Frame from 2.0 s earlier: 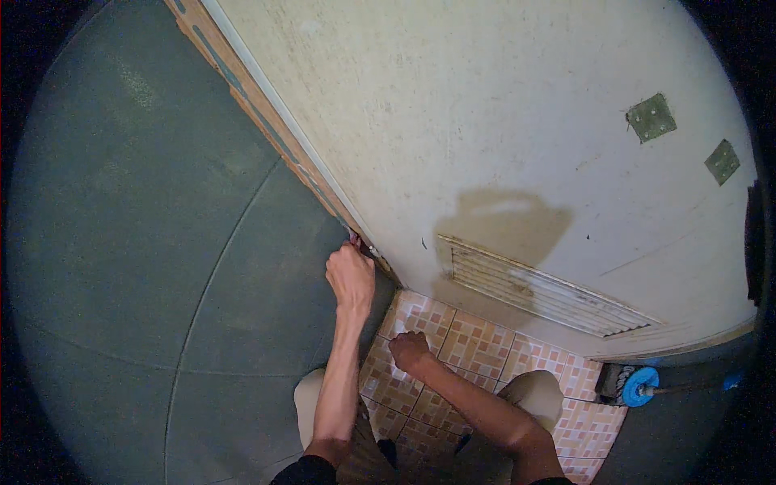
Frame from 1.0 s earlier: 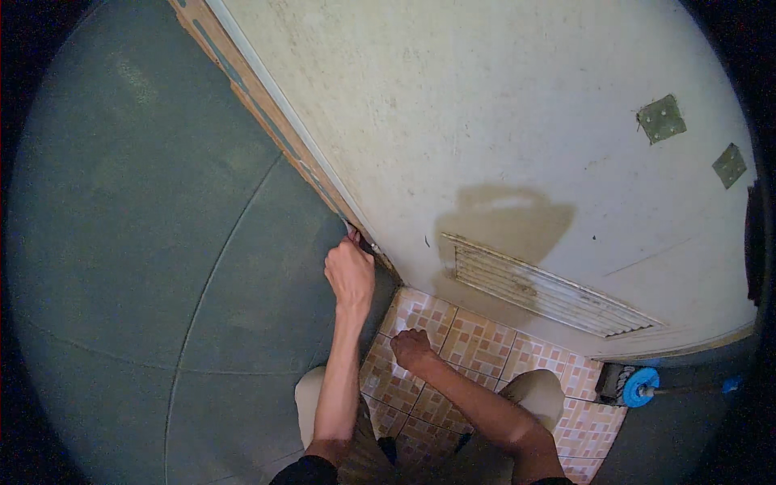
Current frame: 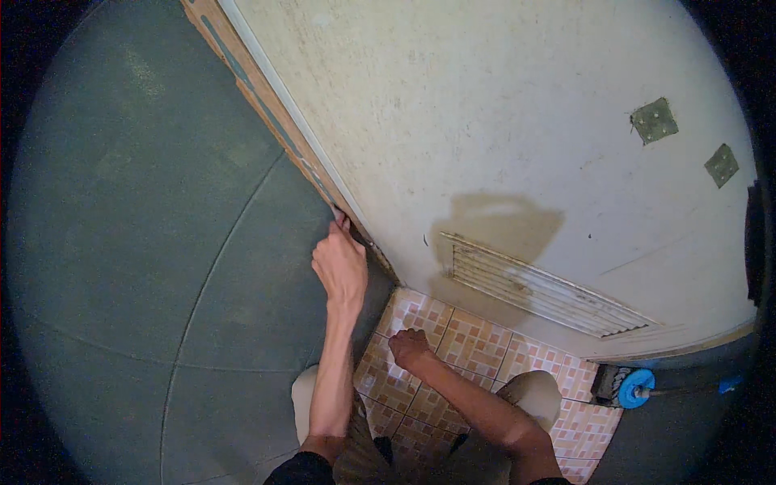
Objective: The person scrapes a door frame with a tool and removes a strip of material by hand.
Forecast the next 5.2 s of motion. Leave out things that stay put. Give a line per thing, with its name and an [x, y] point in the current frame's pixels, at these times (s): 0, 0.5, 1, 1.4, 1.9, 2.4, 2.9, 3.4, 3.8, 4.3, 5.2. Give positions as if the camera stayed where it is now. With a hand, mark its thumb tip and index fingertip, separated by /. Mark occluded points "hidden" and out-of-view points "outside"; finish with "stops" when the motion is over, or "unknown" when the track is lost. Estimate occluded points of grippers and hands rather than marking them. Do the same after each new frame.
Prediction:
small red-handled scraper: [341, 219] [352, 230] [353, 229] [346, 224] [342, 223] [348, 226] [349, 226] [342, 217] [357, 236] [350, 225] [360, 237]
left hand: [346, 233]/[344, 231] [364, 248]/[356, 242] [357, 245]/[351, 238] [353, 241]/[346, 238] [353, 238]/[349, 249] [360, 235]/[355, 250] [358, 238]/[354, 249] [356, 231]/[352, 239] [366, 246]/[360, 250] [361, 237]/[349, 232] [368, 245]/[361, 250]

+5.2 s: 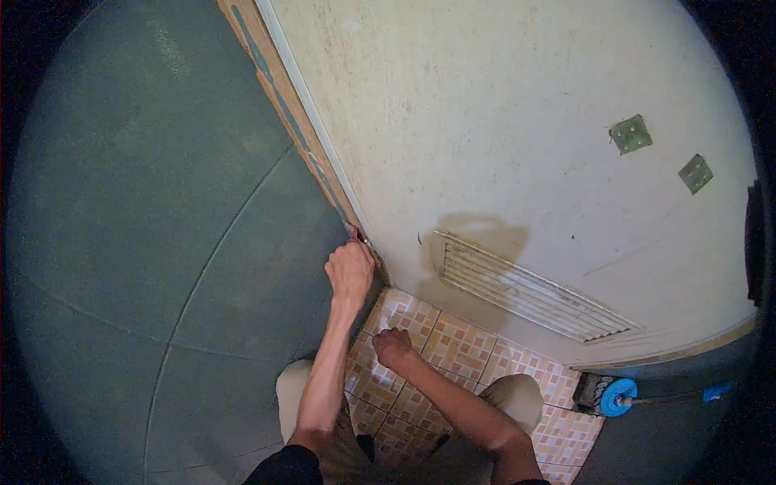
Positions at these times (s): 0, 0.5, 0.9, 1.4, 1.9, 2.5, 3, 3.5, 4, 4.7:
small red-handled scraper: [354, 235] [353, 238] [339, 217] [356, 238] [353, 234] [342, 216] [346, 223] [350, 233] [347, 224] [356, 239]
left hand: [362, 243]/[355, 248] [359, 246]/[353, 250] [351, 231]/[344, 233] [362, 246]/[356, 252] [361, 242]/[354, 252] [348, 226]/[344, 235] [354, 231]/[350, 244] [355, 243]/[351, 256] [355, 238]/[351, 247] [363, 247]/[357, 258]

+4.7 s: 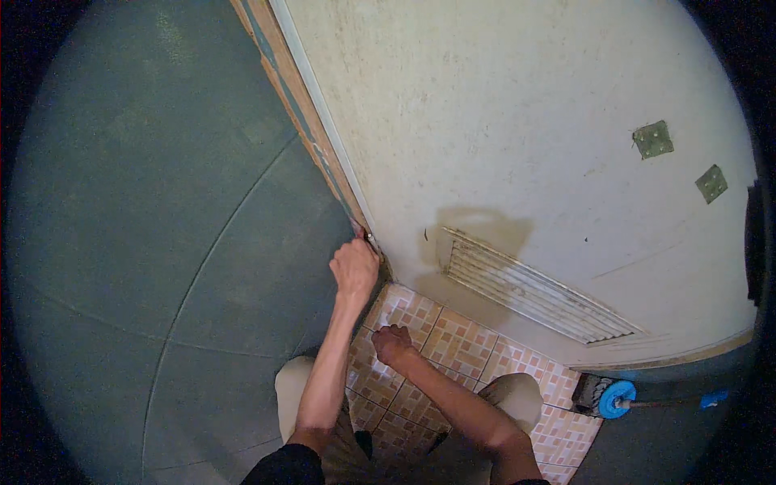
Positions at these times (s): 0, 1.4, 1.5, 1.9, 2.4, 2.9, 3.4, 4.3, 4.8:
small red-handled scraper: [359, 233] [362, 240] [363, 240] [351, 217] [355, 226] [353, 226] [349, 215] [356, 220] [349, 218]
left hand: [366, 241]/[360, 252] [366, 249]/[359, 251] [367, 250]/[360, 252] [359, 227]/[353, 229] [361, 237]/[356, 238] [360, 244]/[353, 243] [359, 226]/[353, 238] [363, 232]/[358, 242] [358, 231]/[352, 225]

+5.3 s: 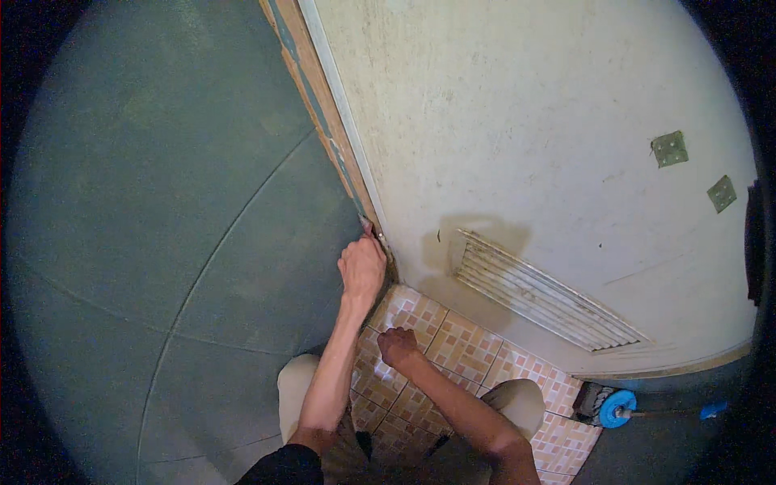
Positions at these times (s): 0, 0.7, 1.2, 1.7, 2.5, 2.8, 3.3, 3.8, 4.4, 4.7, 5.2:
small red-handled scraper: [367, 228] [366, 232] [365, 229] [360, 216] [358, 217] [363, 227] [366, 231] [363, 220] [351, 208] [361, 218] [356, 211]
left hand: [372, 237]/[366, 246] [373, 241]/[366, 240] [371, 236]/[365, 241] [368, 226]/[361, 227] [368, 229]/[362, 234] [371, 235]/[367, 246] [373, 237]/[366, 248] [369, 230]/[365, 238] [362, 220]/[355, 218] [367, 228]/[360, 230] [363, 219]/[358, 221]

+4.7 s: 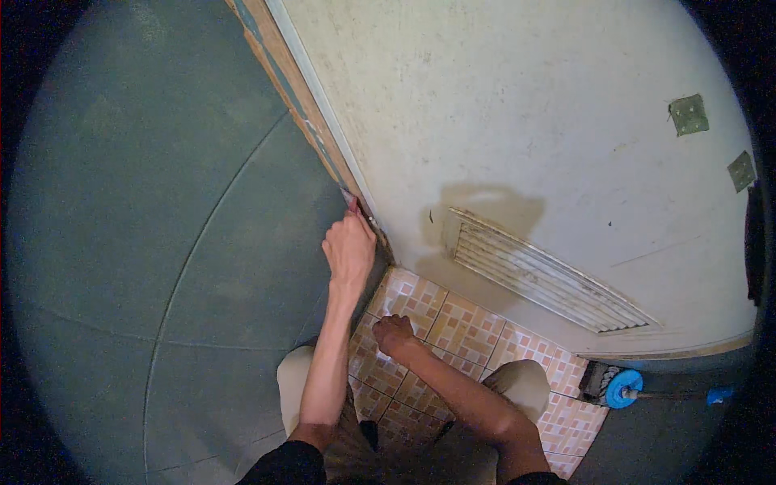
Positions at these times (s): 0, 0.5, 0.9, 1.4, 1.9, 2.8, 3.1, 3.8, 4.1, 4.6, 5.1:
left hand: [358, 212]/[352, 215] [354, 204]/[349, 205] [365, 224]/[362, 237] [359, 218]/[352, 216] [352, 203]/[347, 203] [363, 220]/[356, 224] [359, 221]/[353, 226] [360, 221]/[356, 221] [353, 206]/[348, 206] [356, 214]/[350, 223] [347, 210]/[342, 221]

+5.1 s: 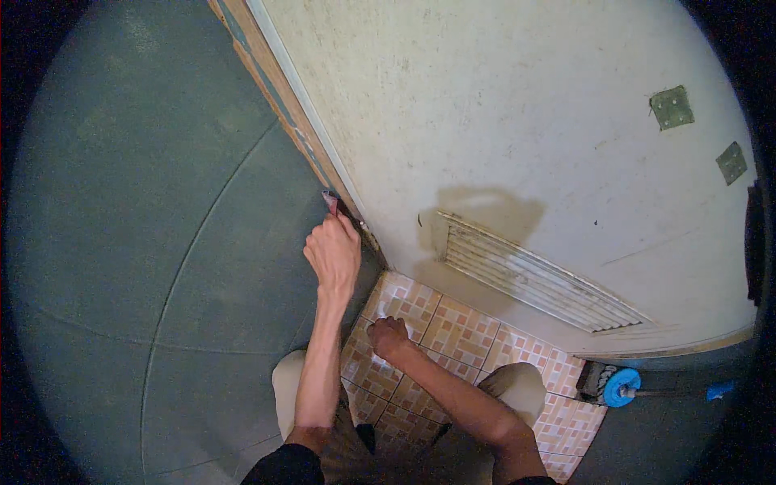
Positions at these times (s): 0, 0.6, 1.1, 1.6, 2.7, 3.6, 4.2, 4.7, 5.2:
small red-handled scraper: [332, 205] [335, 199] [335, 198] [347, 213] [341, 201] [351, 209] [335, 201] [357, 229] [334, 196]
left hand: [340, 214]/[335, 225] [340, 213]/[332, 209] [345, 217]/[335, 218] [352, 232]/[342, 229] [347, 221]/[339, 223] [358, 228]/[349, 227] [342, 215]/[340, 228] [360, 239]/[355, 249] [342, 209]/[336, 215]

